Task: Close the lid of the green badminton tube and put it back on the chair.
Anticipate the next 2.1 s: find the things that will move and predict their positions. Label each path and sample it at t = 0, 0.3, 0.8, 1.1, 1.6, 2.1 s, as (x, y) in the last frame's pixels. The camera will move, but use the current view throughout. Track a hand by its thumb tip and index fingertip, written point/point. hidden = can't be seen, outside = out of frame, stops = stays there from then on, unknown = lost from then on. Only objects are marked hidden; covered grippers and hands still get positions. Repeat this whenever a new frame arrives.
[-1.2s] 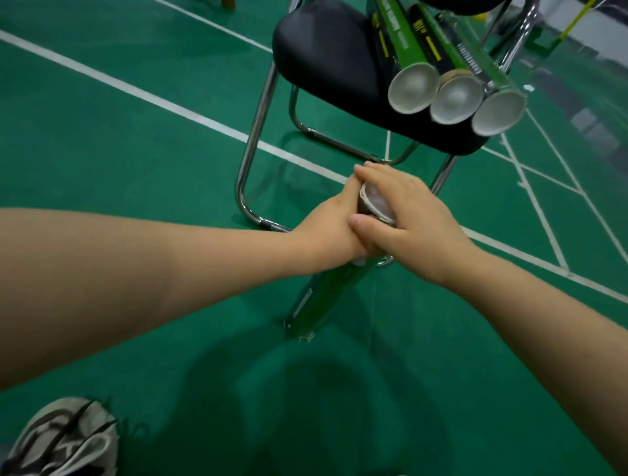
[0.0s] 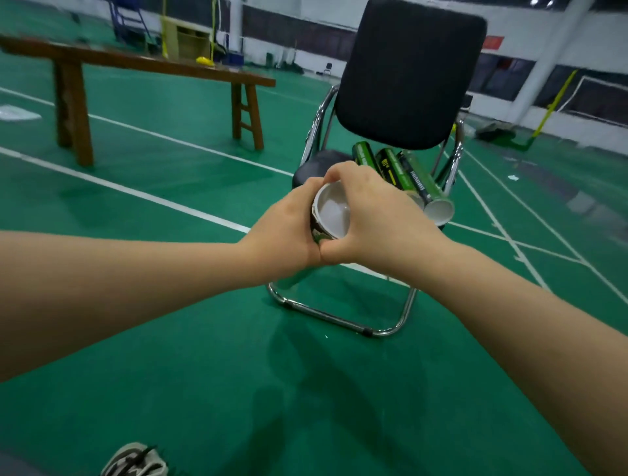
green badminton tube with white lid: (320, 228) (353, 138) (361, 130) (351, 164) (348, 170) (352, 165)
left hand: (348, 244)/(341, 191) (375, 192)/(372, 87) (365, 159)/(374, 91) (350, 175)/(361, 141) (337, 199)/(344, 169) (352, 177)/(353, 150)
right hand: (308, 242)/(320, 177) (322, 171)/(355, 69) (350, 162)/(369, 104) (348, 194)/(355, 147) (343, 215)/(338, 196) (357, 186)/(363, 154)

